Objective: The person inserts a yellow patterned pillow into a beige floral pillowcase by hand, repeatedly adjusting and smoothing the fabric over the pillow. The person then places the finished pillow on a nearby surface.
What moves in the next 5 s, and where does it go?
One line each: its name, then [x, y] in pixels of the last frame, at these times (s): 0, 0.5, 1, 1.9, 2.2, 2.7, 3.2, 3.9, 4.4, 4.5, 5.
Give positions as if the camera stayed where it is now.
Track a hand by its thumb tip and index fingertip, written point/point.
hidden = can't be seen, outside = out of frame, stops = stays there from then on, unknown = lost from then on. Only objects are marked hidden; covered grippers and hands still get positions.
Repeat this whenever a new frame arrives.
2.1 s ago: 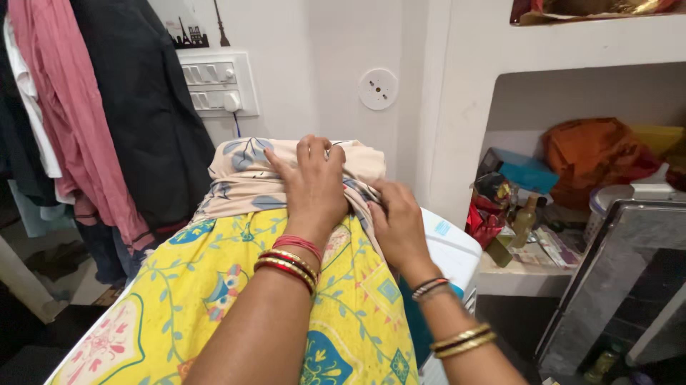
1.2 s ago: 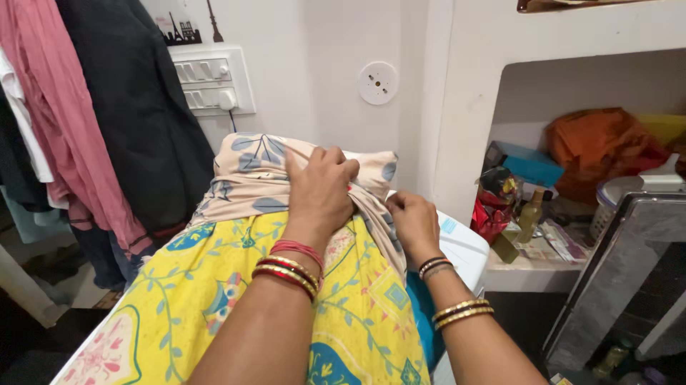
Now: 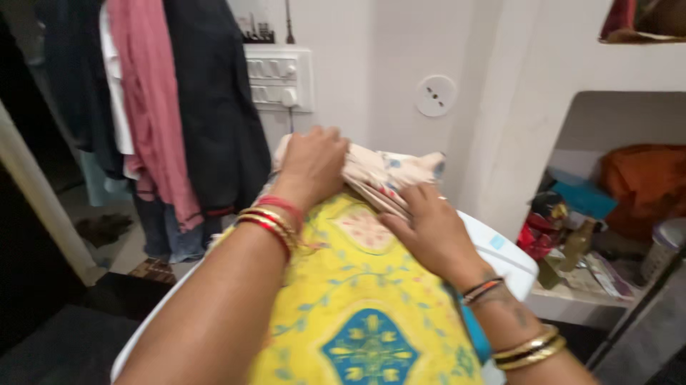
yellow patterned pillow: [359, 299] [330, 312] [316, 312] [311, 302] [312, 298] [320, 301] [311, 312] [320, 329] [316, 301] [318, 300] [325, 283]
beige floral pillowcase: [364, 173] [364, 193] [337, 183] [345, 176] [351, 178] [360, 183] [331, 181] [342, 198] [336, 187] [333, 191] [335, 181]
left hand: [333, 168]/[338, 155] [309, 181]/[308, 179] [289, 185]/[291, 162] [262, 156]/[258, 139] [270, 163]/[273, 154] [307, 192]/[306, 179] [265, 172]/[255, 161] [296, 195]/[307, 179] [294, 203]/[288, 186] [292, 208]/[289, 186] [281, 185]/[288, 178]
right hand: [386, 217]/[401, 195] [309, 198]/[303, 171] [314, 185]/[306, 161] [304, 183]/[301, 170] [304, 169]/[301, 151] [307, 169]/[299, 156] [258, 237]/[253, 225] [270, 243]/[275, 222] [285, 170]/[292, 166] [297, 154]/[302, 144] [365, 166]/[374, 167]

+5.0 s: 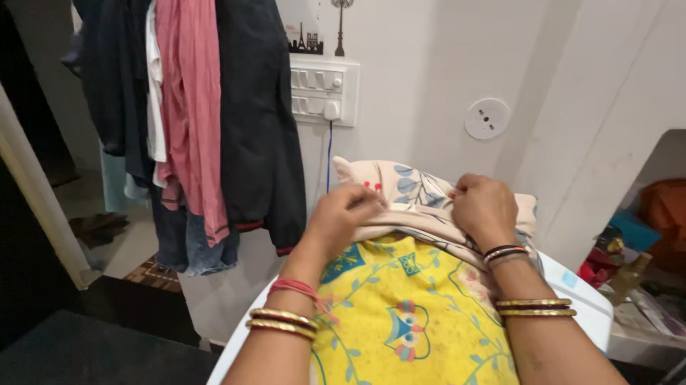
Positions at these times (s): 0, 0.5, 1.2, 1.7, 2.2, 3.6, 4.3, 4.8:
yellow patterned pillow: [409, 315] [420, 316] [420, 325] [418, 325] [416, 323] [403, 377] outside outside
beige floral pillowcase: [423, 205] [432, 212] [439, 222] [440, 222] [440, 217] [428, 226] [456, 229] [439, 230]
left hand: [381, 207]/[378, 199] [391, 183]/[388, 181] [393, 202]/[389, 201] [403, 211]/[380, 181] [405, 219]/[373, 190] [364, 271]/[351, 262] [383, 281]/[388, 239] [411, 288]/[396, 261]
right hand: [449, 190]/[457, 192] [430, 177]/[433, 175] [445, 200]/[444, 195] [438, 191]/[445, 192] [446, 190]/[450, 186] [429, 229]/[417, 210] [432, 275]/[447, 267] [458, 255]/[453, 238]

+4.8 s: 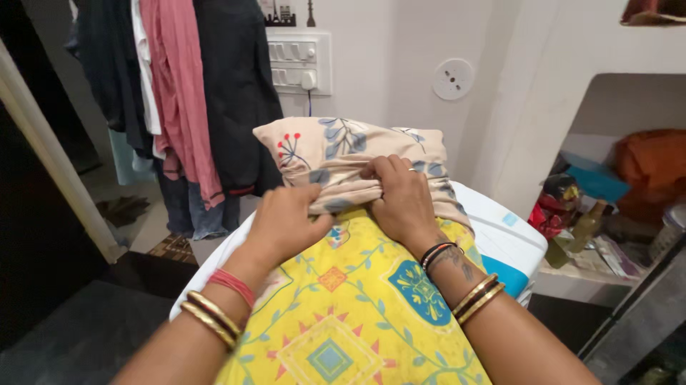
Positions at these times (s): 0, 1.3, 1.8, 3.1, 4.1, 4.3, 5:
yellow patterned pillow: [348, 310] [379, 304] [366, 303] [375, 290] [328, 312] [312, 315] [396, 281]
beige floral pillowcase: [354, 166] [302, 176] [302, 171] [313, 189] [324, 184] [300, 187] [283, 190]
left hand: [329, 214]/[321, 196] [348, 130]/[347, 124] [364, 151]/[359, 147] [391, 154]/[366, 144] [297, 158]/[264, 149] [296, 162]/[257, 152] [251, 159]/[225, 167]
right hand: [372, 187]/[366, 173] [450, 227]/[439, 222] [387, 185]/[388, 171] [415, 197]/[411, 204] [290, 196]/[291, 185] [298, 223]/[291, 219] [286, 293]/[259, 257]

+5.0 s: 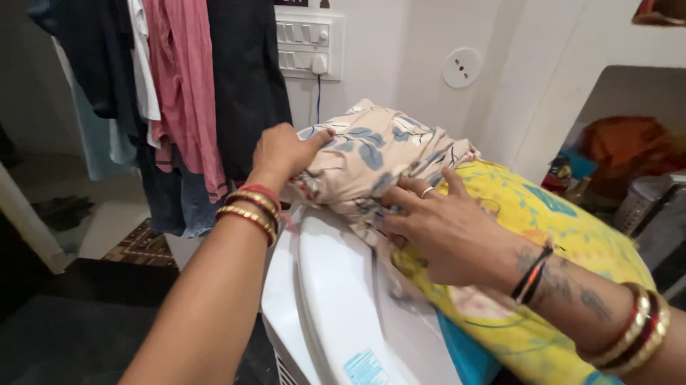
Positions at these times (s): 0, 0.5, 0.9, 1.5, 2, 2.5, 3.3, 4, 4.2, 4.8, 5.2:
yellow patterned pillow: [514, 235] [529, 246] [558, 249] [535, 237] [540, 254] [526, 221] [419, 227] [400, 251] [405, 253] [417, 254] [427, 254]
beige floral pillowcase: [381, 160] [384, 158] [404, 170] [400, 160] [401, 162] [426, 86] [424, 129] [419, 134] [411, 134] [397, 111] [395, 122]
left hand: [333, 133]/[292, 143] [338, 139]/[300, 151] [329, 117]/[292, 126] [296, 129]/[306, 142] [323, 129]/[313, 139] [402, 98]/[391, 85] [437, 169]/[413, 128] [335, 152]/[332, 137] [332, 138]/[331, 132] [374, 139]/[366, 118] [389, 151]/[368, 121]
right hand: [414, 255]/[377, 224] [405, 248]/[409, 246] [480, 284]/[484, 266] [375, 208]/[384, 199] [425, 274]/[420, 210] [473, 102]/[485, 92] [518, 156]/[508, 153] [379, 179]/[395, 143] [341, 201]/[377, 126] [381, 161]/[398, 162] [421, 126]/[416, 108]

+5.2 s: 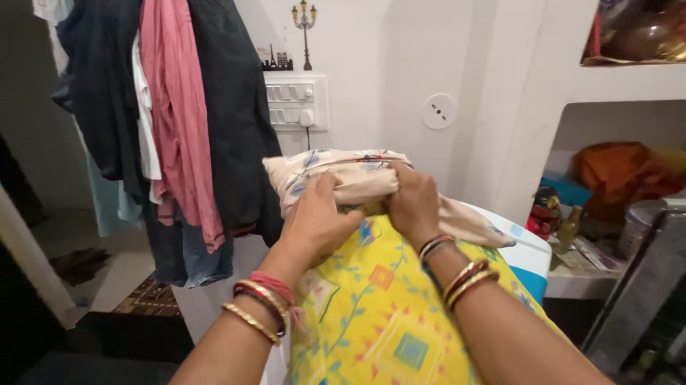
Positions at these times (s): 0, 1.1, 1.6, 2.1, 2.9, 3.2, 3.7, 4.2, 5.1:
yellow patterned pillow: [397, 310] [399, 310] [397, 317] [404, 304] [390, 331] [409, 324] [413, 319] [402, 325] [398, 323]
beige floral pillowcase: [359, 182] [372, 179] [370, 180] [367, 185] [377, 204] [351, 196] [382, 204] [379, 215] [386, 219]
left hand: [355, 209]/[334, 181] [365, 220]/[356, 195] [346, 218]/[333, 204] [331, 200]/[338, 190] [303, 266]/[302, 252] [400, 234]/[394, 217] [419, 176]/[393, 182] [439, 209]/[416, 193] [455, 209]/[448, 203]
right hand: [382, 185]/[377, 169] [375, 202]/[371, 188] [377, 216]/[362, 193] [370, 155]/[360, 165] [324, 209]/[322, 195] [409, 189]/[408, 191] [468, 235]/[468, 236] [451, 226]/[453, 232] [463, 232]/[461, 240]

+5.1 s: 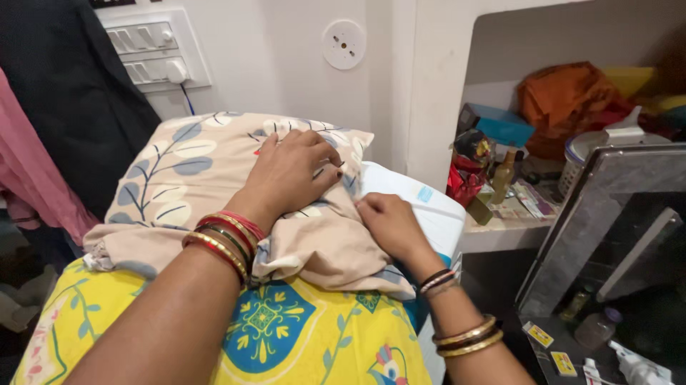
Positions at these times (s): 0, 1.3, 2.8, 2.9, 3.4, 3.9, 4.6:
yellow patterned pillow: [263, 332] [258, 376] [229, 356] [230, 351] [236, 321] [249, 324] [281, 314]
beige floral pillowcase: [247, 198] [272, 188] [223, 181] [223, 177] [145, 165] [185, 180] [226, 182]
left hand: [335, 174]/[332, 165] [313, 273]/[324, 216] [145, 197]/[141, 193] [137, 192]/[129, 190] [142, 236]/[138, 208] [145, 241]/[159, 226] [248, 256]/[198, 195]
right hand: [356, 202]/[361, 209] [335, 283]/[352, 221] [58, 336]/[86, 285] [45, 366]/[69, 314] [155, 241]/[140, 217] outside/[83, 319] [352, 237]/[355, 250]

